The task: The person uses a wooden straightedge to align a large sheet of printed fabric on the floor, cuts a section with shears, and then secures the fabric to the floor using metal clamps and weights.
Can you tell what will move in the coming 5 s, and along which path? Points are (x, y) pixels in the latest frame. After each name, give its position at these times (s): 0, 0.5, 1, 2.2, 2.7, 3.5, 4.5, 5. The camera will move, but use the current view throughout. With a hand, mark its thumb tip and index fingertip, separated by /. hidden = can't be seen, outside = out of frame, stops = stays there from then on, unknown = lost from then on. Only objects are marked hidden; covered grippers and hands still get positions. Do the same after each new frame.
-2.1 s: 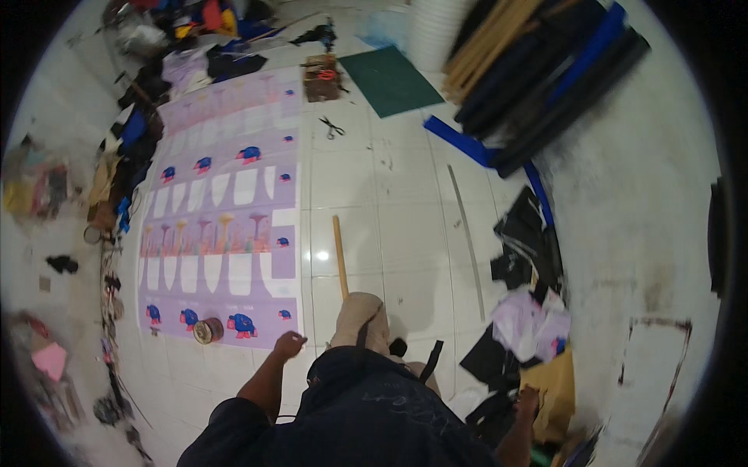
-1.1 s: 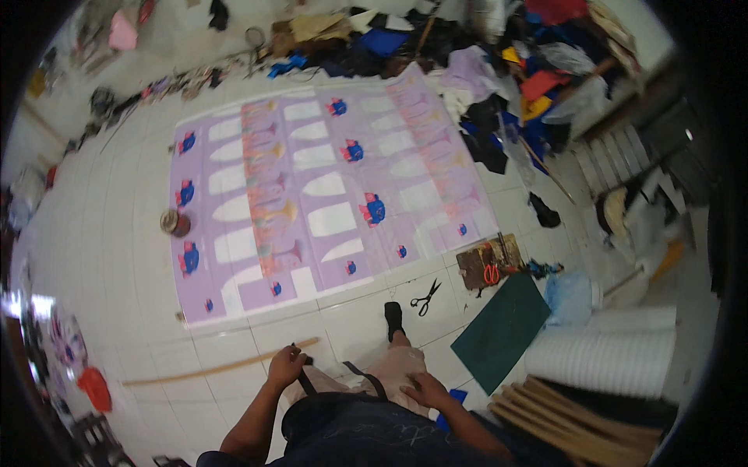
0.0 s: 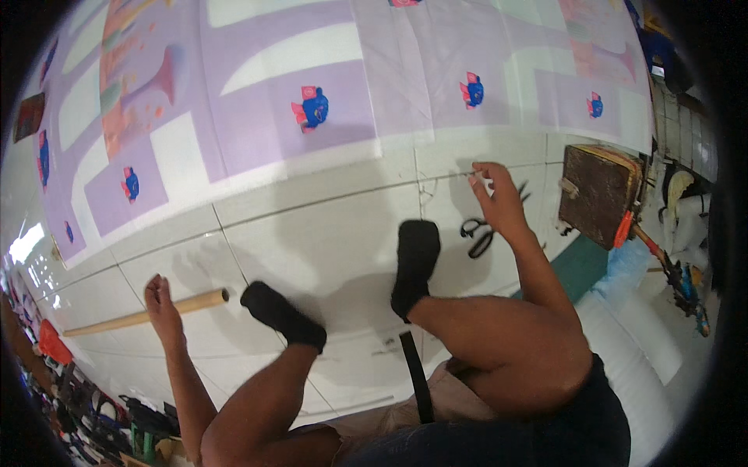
long tan wooden stick: (117, 322) (117, 322) (117, 322) (115, 329) (44, 256) (174, 156) outside (147, 37)
left hand: (163, 282)/(160, 276) (161, 206)/(135, 205) (173, 206)/(146, 201) (161, 292)/(166, 303) (155, 190)/(149, 179) (158, 217)/(136, 218) (154, 224)/(135, 228) (159, 219)/(139, 225)
right hand: (474, 181)/(477, 166) (450, 122)/(465, 99) (458, 131)/(473, 108) (479, 114)/(488, 101) (284, 167)/(254, 101) (463, 203)/(469, 184) (482, 121)/(489, 122) (348, 52)/(337, 25)

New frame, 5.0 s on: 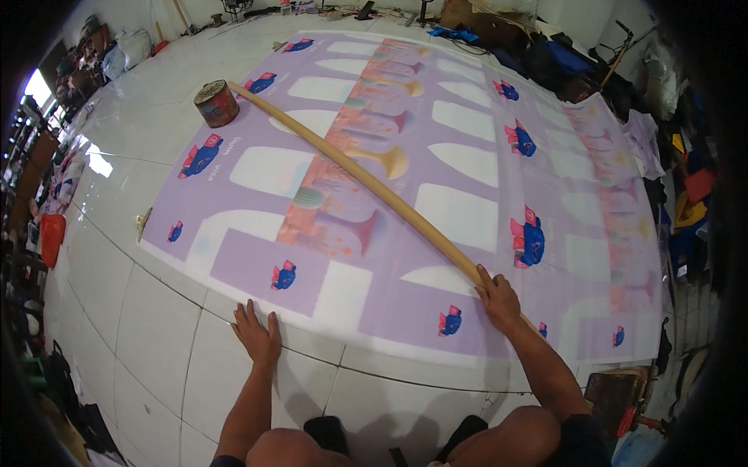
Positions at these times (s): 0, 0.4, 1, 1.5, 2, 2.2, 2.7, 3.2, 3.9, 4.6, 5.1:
long tan wooden stick: (392, 198) (445, 158) (411, 161) (503, 189) (562, 225) (552, 235) (344, 163) (383, 194) (543, 276) (555, 210) (555, 210)
right hand: (480, 290)/(481, 268) (496, 237)/(501, 219) (449, 223)/(449, 204) (516, 275)/(523, 258) (543, 283)/(553, 273) (537, 261)/(554, 240) (314, 216)/(343, 190) (371, 265)/(380, 240) (526, 323)/(538, 305) (489, 334)/(506, 318) (501, 335)/(516, 320)

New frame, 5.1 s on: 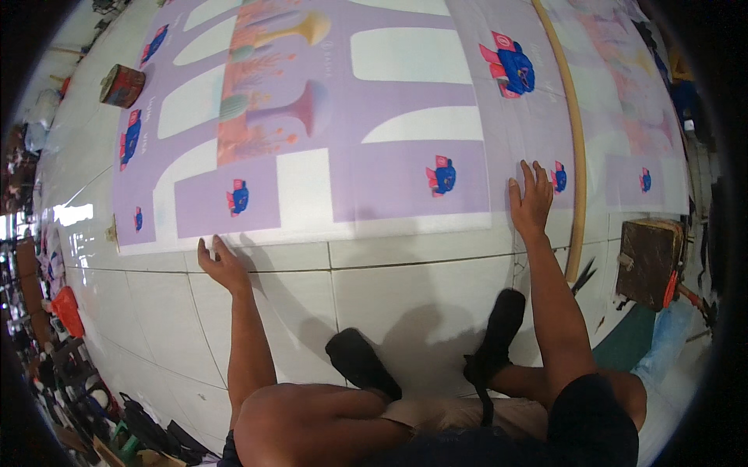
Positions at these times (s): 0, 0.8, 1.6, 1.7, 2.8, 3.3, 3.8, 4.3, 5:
left hand: (220, 236)/(203, 236) (251, 189)/(227, 173) (262, 172)/(239, 154) (253, 178)/(231, 163) (235, 235)/(207, 228) (236, 235)/(207, 228) (239, 234)/(211, 226) (239, 233)/(210, 226) (222, 237)/(203, 228)
right hand: (512, 182)/(524, 162) (433, 119)/(443, 93) (399, 100)/(411, 75) (398, 97)/(410, 73) (269, 82)/(275, 55) (237, 92)/(234, 68) (188, 140)/(188, 115) (210, 122)/(200, 100) (517, 118)/(521, 98)

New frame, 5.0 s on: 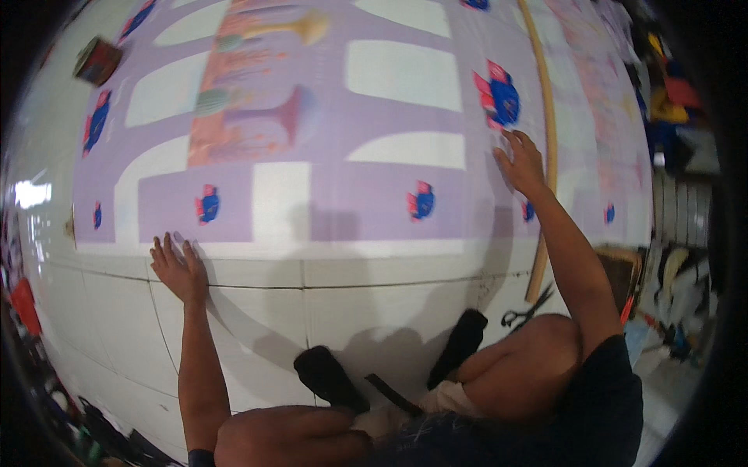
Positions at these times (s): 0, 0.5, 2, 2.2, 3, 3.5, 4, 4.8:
long tan wooden stick: (549, 111) (549, 111) (549, 111) (549, 111) (558, 88) (392, 49) (388, 68) (428, 25)
left hand: (186, 245)/(167, 234) (291, 254)/(280, 224) (281, 203)/(265, 176) (239, 236)/(222, 215) (248, 267)/(218, 249) (273, 261)/(251, 236) (273, 262)/(252, 237) (208, 289)/(187, 287)
right hand: (496, 149)/(503, 131) (505, 183)/(513, 160) (552, 202)/(565, 196) (548, 219)/(561, 215) (541, 236)/(551, 229) (513, 256)/(525, 235) (509, 251)/(518, 233) (502, 184)/(509, 161)

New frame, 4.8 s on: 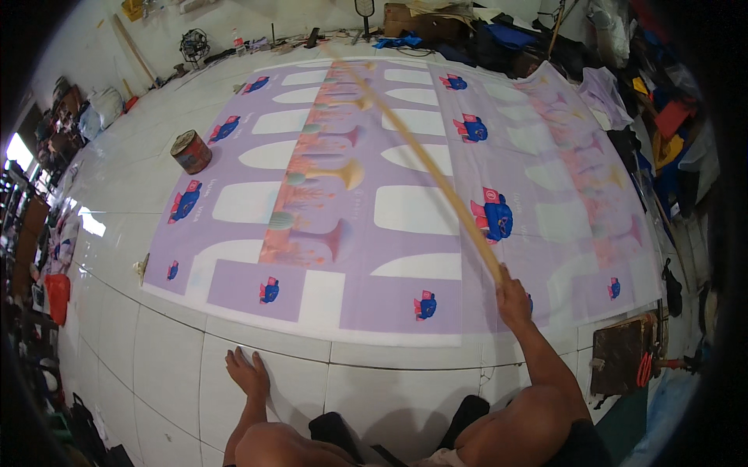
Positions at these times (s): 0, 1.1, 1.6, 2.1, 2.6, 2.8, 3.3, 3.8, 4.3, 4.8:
long tan wooden stick: (432, 169) (387, 183) (501, 179) (497, 191) (502, 198) (379, 234) (243, 383) (161, 342) (160, 355) (160, 355)
left hand: (254, 355)/(237, 349) (257, 360)/(238, 354) (249, 354)/(236, 348) (282, 341)/(258, 328) (261, 358)/(257, 355) (279, 372)/(281, 370) (280, 391)/(283, 390) (182, 354)/(175, 357) (279, 348)/(274, 332) (300, 347)/(293, 328)
right hand: (498, 287)/(503, 267) (470, 287)/(470, 268) (519, 278)/(527, 262) (540, 329)/(547, 311) (513, 331)/(522, 314) (457, 370)/(463, 344) (401, 424)/(388, 406) (482, 341)/(487, 320) (490, 344)/(500, 323) (493, 347)/(503, 324)

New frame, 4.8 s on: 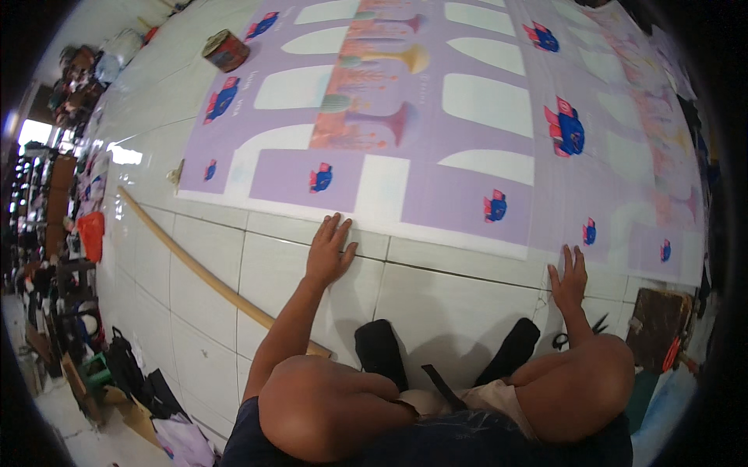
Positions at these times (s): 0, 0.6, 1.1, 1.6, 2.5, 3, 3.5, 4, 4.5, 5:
black tailor's shears: (583, 333) (583, 333) (583, 333) (583, 333) (583, 333) (587, 342) (574, 348) (525, 324) (508, 304) (505, 300)
left hand: (352, 243)/(345, 221) (304, 217)/(308, 220) (303, 217)/(299, 217) (397, 187)/(399, 162) (494, 264)/(501, 243) (504, 258)/(508, 247) (503, 255)/(505, 249) (501, 256)/(504, 250) (508, 262)/(514, 245) (510, 257)/(515, 246)
right hand: (552, 269)/(566, 247) (495, 340)/(502, 335) (493, 347)/(501, 341) (471, 321)/(478, 320) (548, 375)/(545, 364) (571, 373)/(569, 364) (529, 406)/(526, 399) (533, 408)/(528, 400) (529, 416)/(524, 409) (527, 416)/(522, 409)

